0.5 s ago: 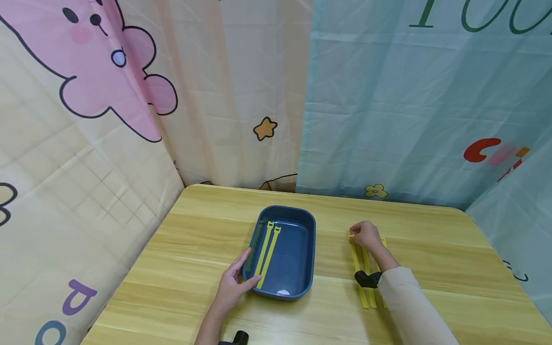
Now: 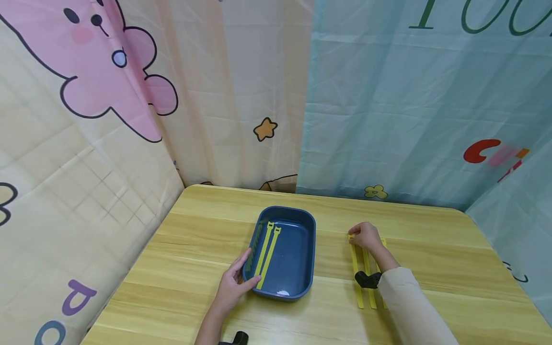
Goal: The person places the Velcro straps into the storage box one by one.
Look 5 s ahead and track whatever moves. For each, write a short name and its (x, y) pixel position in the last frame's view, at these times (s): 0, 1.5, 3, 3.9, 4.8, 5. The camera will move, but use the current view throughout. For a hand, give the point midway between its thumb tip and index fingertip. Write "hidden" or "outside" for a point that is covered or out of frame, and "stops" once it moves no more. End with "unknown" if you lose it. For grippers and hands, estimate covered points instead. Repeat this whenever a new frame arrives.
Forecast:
right hand: (349, 240) (351, 228) (357, 226) (360, 225) (364, 227) (366, 227)

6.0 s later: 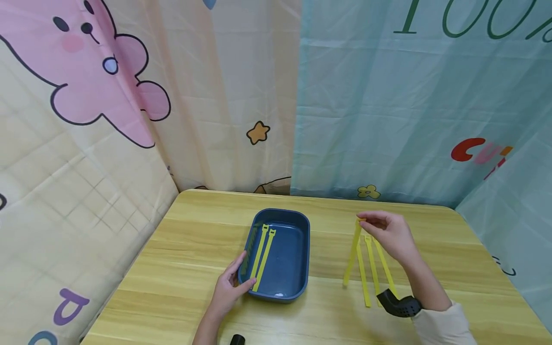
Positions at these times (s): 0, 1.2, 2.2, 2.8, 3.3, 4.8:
yellow Velcro strap: (353, 253) (337, 233) (310, 238) (288, 251) (278, 258) (273, 259)
right hand: (358, 221) (345, 204) (317, 208) (293, 220) (284, 228) (278, 225)

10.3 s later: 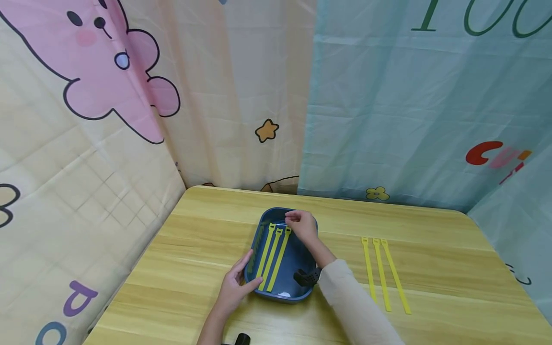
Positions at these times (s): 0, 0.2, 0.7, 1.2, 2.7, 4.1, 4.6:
right hand: (284, 219) (285, 218) (296, 218) (311, 217) (362, 229) (362, 240) (366, 234)

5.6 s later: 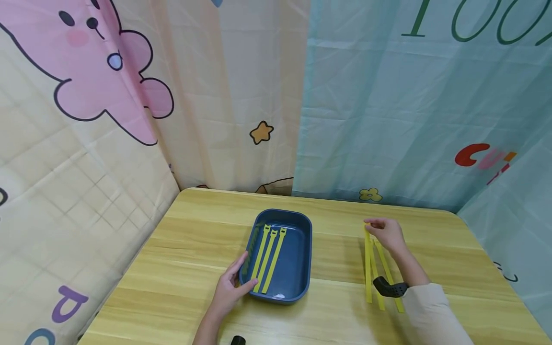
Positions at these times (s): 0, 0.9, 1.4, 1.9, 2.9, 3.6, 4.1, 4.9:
yellow Velcro strap: (368, 264) (369, 263) (371, 260) (370, 256) (363, 244) (352, 235) (342, 230) (320, 234)
right hand: (366, 226) (368, 224) (373, 222) (372, 220) (365, 212) (353, 204) (348, 197) (325, 199)

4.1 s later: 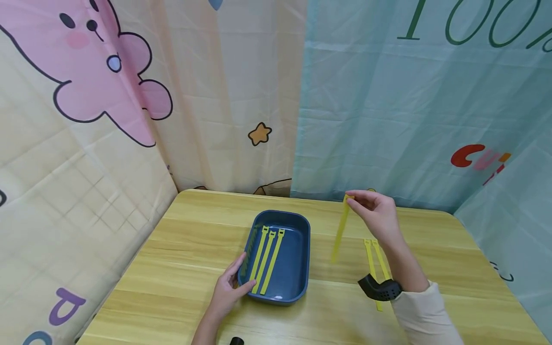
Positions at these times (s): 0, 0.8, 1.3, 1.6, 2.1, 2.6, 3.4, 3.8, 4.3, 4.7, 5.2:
yellow Velcro strap: (340, 230) (318, 234) (299, 249) (291, 255) (282, 264) stops
right hand: (346, 198) (323, 199) (302, 217) (292, 225) (284, 234) (285, 229) stops

